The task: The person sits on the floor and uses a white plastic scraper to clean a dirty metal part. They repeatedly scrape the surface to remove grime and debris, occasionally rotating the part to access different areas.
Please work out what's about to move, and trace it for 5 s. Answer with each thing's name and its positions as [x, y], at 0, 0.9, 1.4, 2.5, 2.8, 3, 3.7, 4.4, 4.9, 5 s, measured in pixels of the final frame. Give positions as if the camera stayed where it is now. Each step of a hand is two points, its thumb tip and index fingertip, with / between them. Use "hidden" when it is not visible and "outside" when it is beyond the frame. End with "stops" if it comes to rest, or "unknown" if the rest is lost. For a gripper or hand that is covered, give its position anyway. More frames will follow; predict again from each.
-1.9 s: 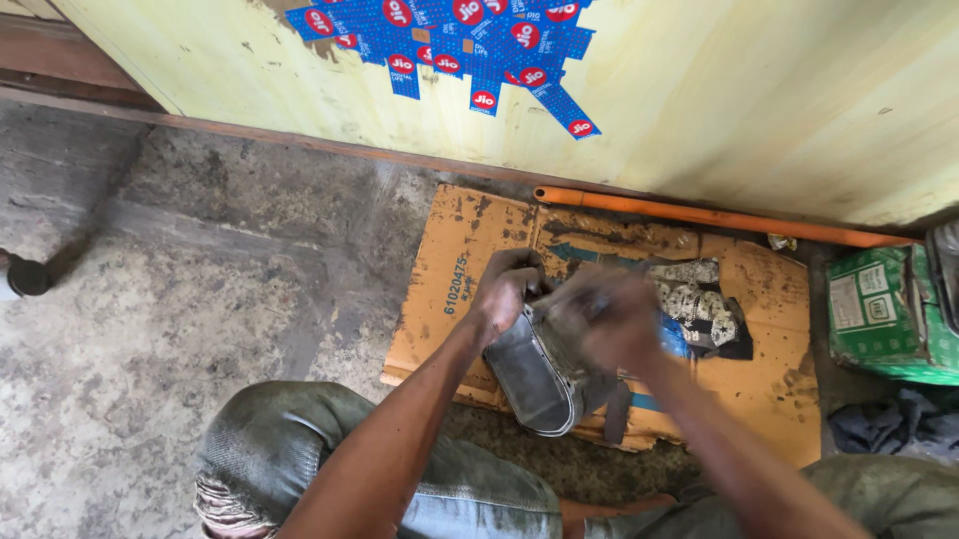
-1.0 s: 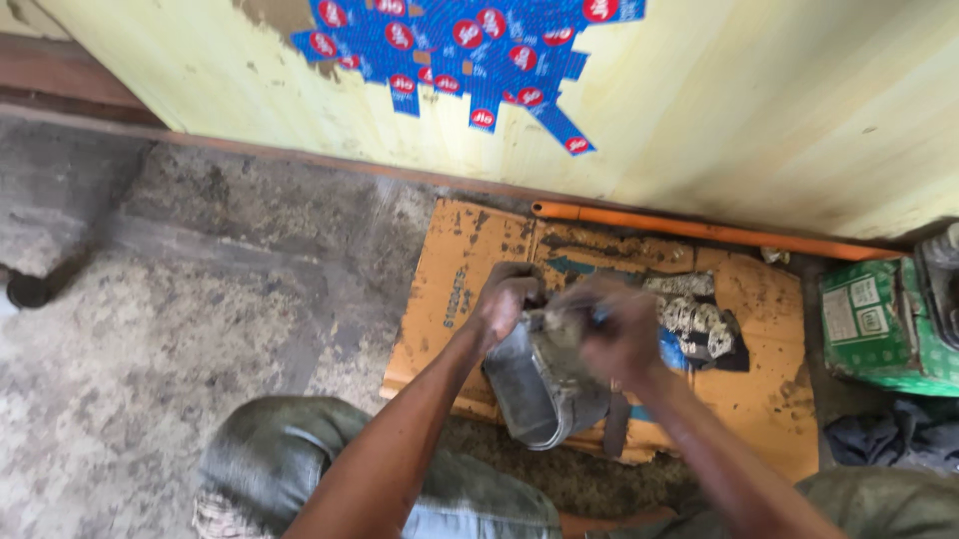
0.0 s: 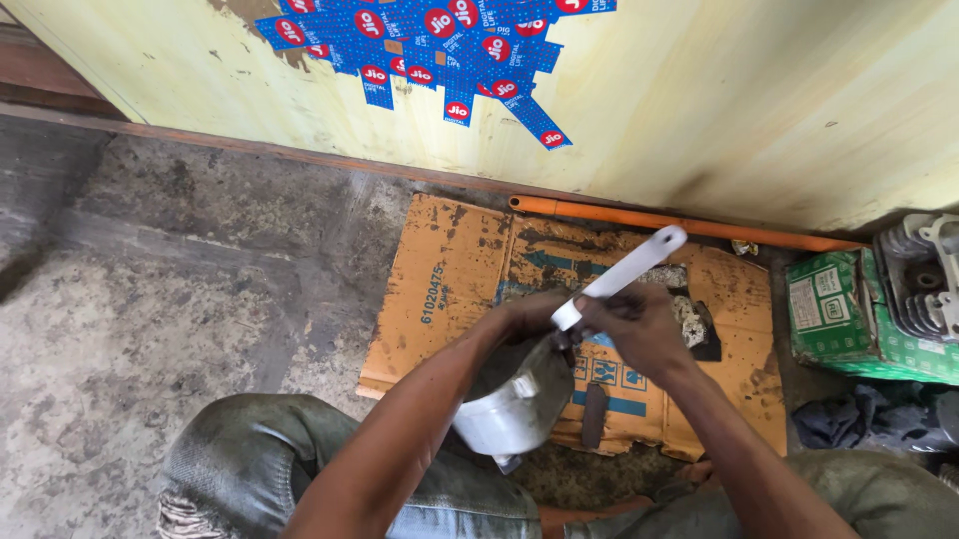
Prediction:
grey metal engine cover: [512, 401] [559, 402] [501, 368] [453, 329] [450, 332] [450, 335] [447, 330] [446, 335] [446, 333] [451, 325]
white flat scraper: [620, 277] [634, 262] [628, 265] [592, 281] [567, 264] [556, 275] [520, 297] [584, 257] [586, 251] [543, 283]
left hand: [590, 305]/[591, 324] [654, 390]/[542, 297] [523, 361]/[554, 317] [508, 272]/[479, 287] [490, 283]/[463, 305] [495, 284]/[466, 307] [492, 284]/[465, 308] [489, 285]/[461, 309] [492, 287]/[466, 303] [495, 283]/[467, 303]
right hand: [583, 306]/[583, 302] [601, 286]/[602, 283] [595, 290]/[593, 291] [560, 301]/[560, 307] [537, 284]/[533, 285] [528, 303]/[526, 304] [518, 309]/[513, 308] [545, 273]/[539, 274] [551, 273]/[546, 279] [518, 304]/[518, 302]

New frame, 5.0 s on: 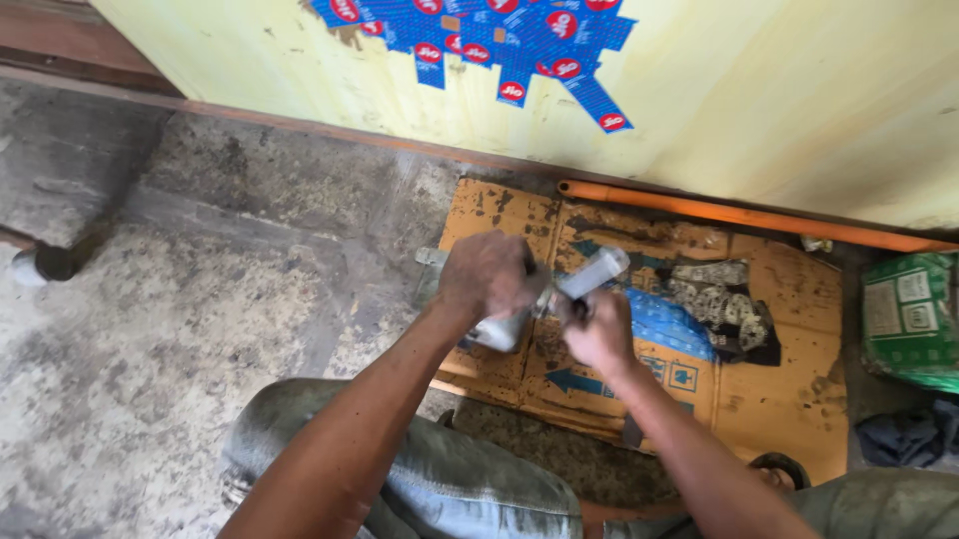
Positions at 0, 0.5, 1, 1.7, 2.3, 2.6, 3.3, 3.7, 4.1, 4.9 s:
white flat scraper: [589, 279] [581, 275] [580, 270] [611, 281] [623, 259] [611, 271] [622, 276] [603, 280] [617, 274] [578, 277]
right hand: [561, 298]/[562, 296] [564, 305]/[565, 299] [562, 303]/[557, 304] [571, 297]/[574, 286] [604, 261]/[598, 276] [585, 277]/[582, 289] [603, 275]/[595, 279] [588, 280]/[579, 290] [593, 275]/[582, 272] [563, 288]/[559, 293]

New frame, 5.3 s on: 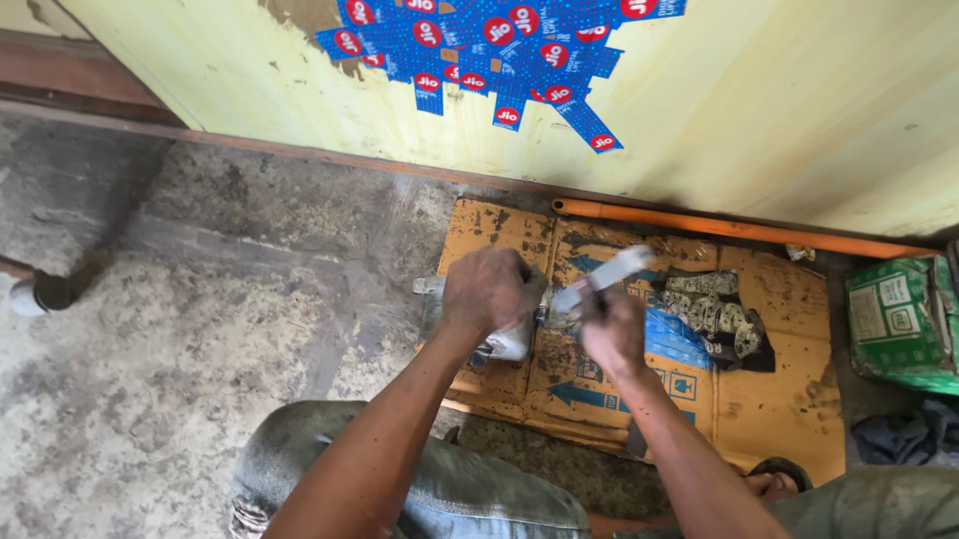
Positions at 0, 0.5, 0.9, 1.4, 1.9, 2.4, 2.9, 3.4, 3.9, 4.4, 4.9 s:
grey metal engine cover: [496, 332] [496, 332] [499, 331] [499, 330] [529, 328] [543, 348] [536, 342] [526, 352] [525, 357] [532, 351] [534, 352]
white flat scraper: [602, 279] [604, 262] [587, 283] [592, 291] [613, 373] stops
dark sandpaper strip: [637, 437] [637, 437] [637, 437] [637, 437] [664, 435] [676, 322] [627, 323] [622, 353] [619, 363] [613, 336] [620, 337]
left hand: [541, 277]/[516, 305] [540, 276]/[512, 304] [544, 272]/[516, 300] [545, 271]/[517, 301] [526, 247]/[512, 284] [564, 264]/[527, 311] [554, 267]/[539, 296] [538, 274]/[511, 297] [543, 280]/[527, 300] [548, 279]/[531, 303] [540, 278]/[524, 307]
right hand: [585, 290]/[573, 297] [584, 269]/[576, 274] [569, 298]/[561, 303] [574, 301]/[568, 303] [645, 441]/[657, 400] [635, 301]/[627, 291] [592, 311]/[599, 315] [600, 332]/[611, 332] [602, 340]/[612, 341] [600, 313]/[612, 317] [606, 319]/[620, 323]

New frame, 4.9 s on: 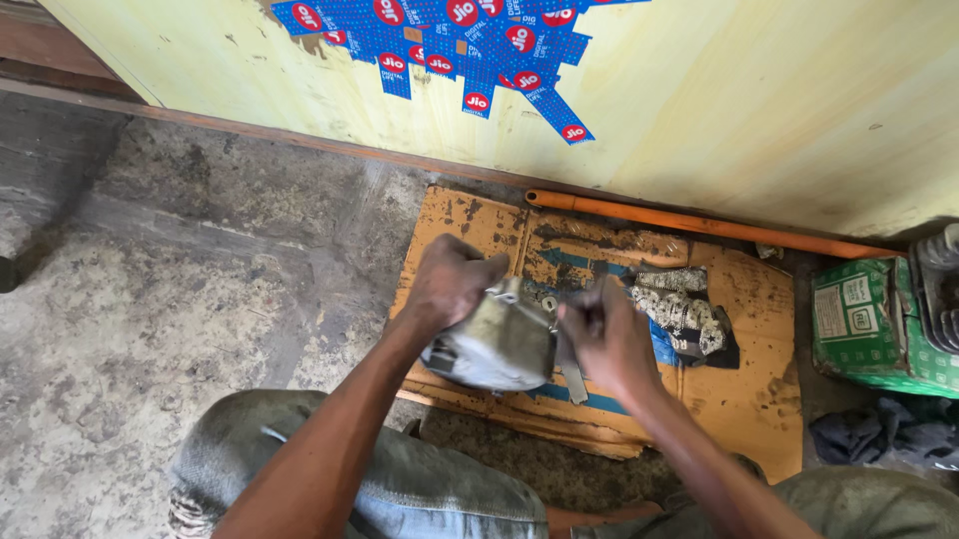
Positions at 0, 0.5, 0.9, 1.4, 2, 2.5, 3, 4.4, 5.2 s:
dark sandpaper strip: [569, 326] [566, 313] [567, 314] [602, 308] [559, 320] [561, 316] stops
left hand: [501, 268]/[484, 296] [504, 272]/[488, 293] [509, 270]/[495, 294] [506, 267]/[485, 293] [523, 265]/[479, 300] [502, 264]/[480, 290] [519, 270]/[496, 288] [523, 278]/[506, 291] [512, 270]/[492, 280]
right hand: [567, 310]/[581, 314] [556, 298]/[572, 302] [567, 300]/[581, 300] [603, 276]/[602, 277] [549, 308]/[554, 315] [559, 306]/[558, 304] [543, 290]/[551, 306] [559, 296]/[561, 292] [557, 300]/[558, 288]

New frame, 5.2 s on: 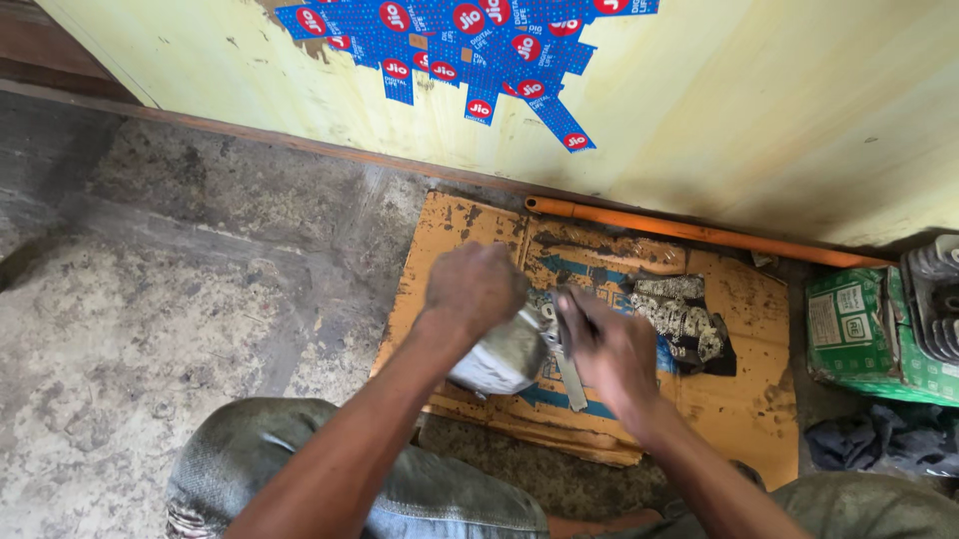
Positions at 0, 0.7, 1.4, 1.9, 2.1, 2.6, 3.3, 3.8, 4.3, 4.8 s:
dark sandpaper strip: [566, 319] [565, 326] [595, 310] [595, 301] [577, 303] [584, 304] [612, 306] [585, 349] [581, 351] [574, 318]
left hand: [519, 277]/[498, 287] [522, 283]/[497, 296] [523, 285]/[511, 300] [524, 293]/[512, 313] [526, 293]/[518, 308] [525, 290]/[516, 310] [523, 280]/[512, 305] [526, 280]/[510, 300] [524, 285]/[515, 298] [531, 291]/[526, 298]
right hand: [564, 308]/[564, 296] [554, 302]/[553, 294] [580, 283]/[577, 287] [578, 279]/[579, 301] [574, 281]/[570, 291] [577, 289]/[576, 290] [593, 280]/[587, 284] [565, 321]/[567, 322] [564, 321]/[571, 330] [570, 314]/[572, 313]

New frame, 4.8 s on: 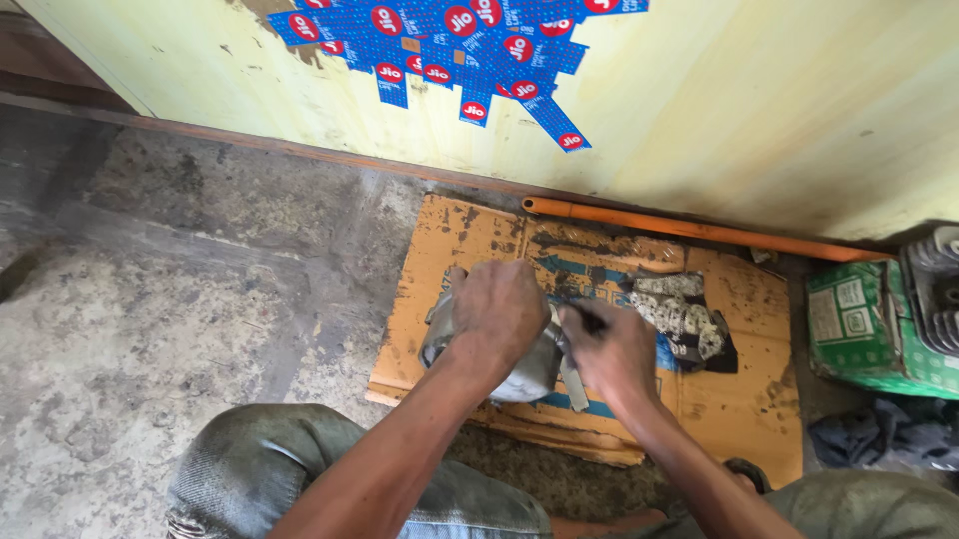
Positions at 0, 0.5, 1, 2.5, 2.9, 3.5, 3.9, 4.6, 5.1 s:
grey metal engine cover: [503, 356] [502, 350] [501, 349] [509, 352] [512, 349] [510, 349] [515, 347] [526, 347] [519, 353]
dark sandpaper strip: [572, 319] [580, 314] [573, 322] [578, 317] [576, 319] [574, 299] [578, 297] [583, 285] [581, 293]
left hand: [528, 293]/[524, 301] [550, 301]/[537, 303] [547, 291]/[532, 302] [547, 294]/[525, 308] [548, 293]/[528, 307] [556, 301]/[536, 316] [557, 302]/[532, 308] [576, 290]/[537, 316] [570, 296]/[533, 313]
right hand: [568, 315]/[570, 314] [574, 306]/[577, 301] [570, 302]/[578, 290] [564, 297]/[564, 291] [570, 303]/[572, 291] [575, 292]/[578, 279] [578, 294]/[590, 272] [581, 301]/[579, 288] [580, 308]/[577, 287]

